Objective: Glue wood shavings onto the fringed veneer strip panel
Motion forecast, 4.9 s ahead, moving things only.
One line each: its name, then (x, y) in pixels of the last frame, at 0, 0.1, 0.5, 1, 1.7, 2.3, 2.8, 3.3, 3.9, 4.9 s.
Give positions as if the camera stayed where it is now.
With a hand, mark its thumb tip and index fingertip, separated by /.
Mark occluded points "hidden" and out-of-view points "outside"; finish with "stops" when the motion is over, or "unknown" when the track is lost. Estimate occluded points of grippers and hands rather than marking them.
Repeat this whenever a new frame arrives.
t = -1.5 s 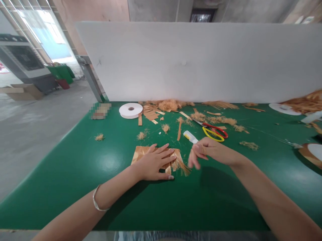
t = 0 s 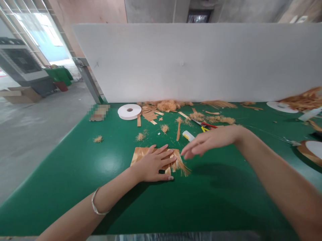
scissors with red and yellow handles: (205, 125) (205, 125) (205, 125) (205, 125) (205, 125) (205, 125) (205, 125) (205, 125) (205, 125) (211, 128)
right hand: (188, 133)/(181, 130) (187, 118)/(185, 112) (188, 145)/(186, 140) (185, 131)/(182, 122) (192, 143)/(183, 135) (196, 138)/(196, 130) unknown

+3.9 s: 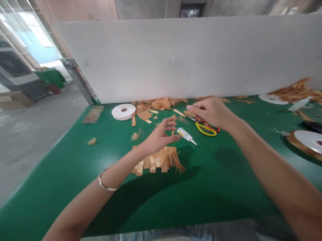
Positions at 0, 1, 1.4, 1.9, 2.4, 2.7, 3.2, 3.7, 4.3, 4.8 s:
scissors with red and yellow handles: (201, 125) (203, 125) (215, 127) (202, 114) (166, 114) (169, 111) (210, 133) (205, 138) (195, 148) (195, 148)
left hand: (181, 136)/(179, 122) (170, 119)/(168, 129) (173, 122)/(169, 133) (171, 120)/(167, 131) (177, 129)/(174, 138) (176, 127)/(173, 137) (167, 119)/(163, 130) (166, 121)/(164, 131) (169, 123)/(167, 133) (169, 122)/(168, 133)
right hand: (189, 109)/(201, 120) (205, 129)/(208, 128) (221, 129)/(218, 127) (203, 120)/(206, 116) (164, 122)/(169, 118) (170, 119)/(172, 116) (213, 136)/(208, 130) (214, 143)/(207, 137) (203, 152)/(196, 145) (205, 151)/(197, 146)

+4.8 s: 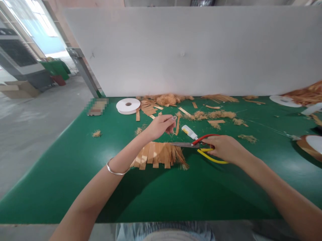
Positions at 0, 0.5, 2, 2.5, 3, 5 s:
scissors with red and yellow handles: (199, 146) (199, 146) (182, 117) (190, 117) stops
left hand: (176, 117)/(174, 128) (177, 117)/(175, 128) (166, 110)/(165, 120) (175, 121)/(172, 111) (158, 113)/(155, 113) (153, 114)/(153, 114)
right hand: (209, 149)/(202, 144) (209, 150)/(202, 144) (180, 95)/(168, 110) (179, 91)/(173, 107) (165, 103)/(158, 108) (217, 115)/(218, 113)

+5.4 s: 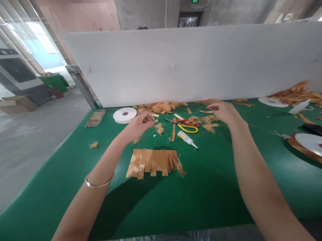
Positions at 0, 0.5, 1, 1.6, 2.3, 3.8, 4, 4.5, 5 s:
fringed tan strip panel: (155, 163) (154, 168) (154, 169) (155, 168) (155, 169) (156, 171) stops
left hand: (154, 123)/(154, 123) (152, 156)/(152, 153) (158, 160)/(158, 157) (160, 166)/(161, 166) (158, 166)/(164, 164) (167, 163)/(164, 152) (166, 164)/(163, 153) (168, 161)/(164, 153) (170, 161)/(169, 165)
right hand: (214, 111)/(207, 109) (169, 156)/(165, 161) (173, 165)/(172, 168) (171, 163)/(170, 165) (173, 162)/(173, 165) (167, 157)/(168, 161) (171, 155)/(171, 159) (172, 154)/(172, 158) (171, 157)/(173, 161)

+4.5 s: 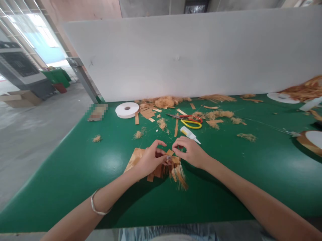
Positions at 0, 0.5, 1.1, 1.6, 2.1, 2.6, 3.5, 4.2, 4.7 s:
left hand: (170, 156)/(166, 147) (172, 155)/(171, 160) (172, 156)/(170, 160) (172, 155)/(170, 160) (172, 156)/(170, 160) (171, 156)/(170, 160) (171, 157)/(170, 161) (168, 160)/(170, 160) (168, 163)/(169, 159)
right hand: (175, 149)/(175, 152) (174, 151)/(175, 155) (177, 146)/(177, 151) (173, 152)/(172, 155) (176, 149)/(177, 152) (181, 144)/(183, 146) (181, 124)/(182, 125) (173, 157)/(170, 158) (167, 143)/(171, 125)

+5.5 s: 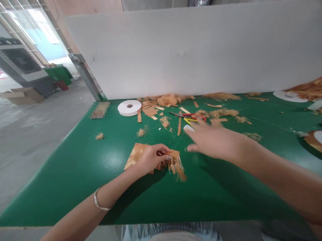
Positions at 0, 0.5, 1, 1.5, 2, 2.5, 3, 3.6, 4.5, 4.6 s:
fringed tan strip panel: (155, 159) (154, 159) (155, 158) (155, 158) (155, 158) (155, 157) (158, 157) (159, 153) stops
left hand: (169, 156)/(169, 153) (169, 157)/(168, 153) (169, 158)/(169, 151) (170, 157)/(168, 151) (169, 156)/(168, 151) (169, 156)/(168, 151) (162, 165)/(164, 145) (167, 159)/(167, 142) (174, 172)/(175, 146) (174, 173)/(174, 147)
right hand: (182, 150)/(183, 143) (177, 119)/(170, 108) (190, 117)/(171, 106) (179, 141)/(189, 146) (209, 110)/(194, 125) (190, 137)/(192, 134) (197, 125)/(197, 136) (199, 124)/(186, 141) (204, 121)/(179, 144) (205, 122)/(177, 145)

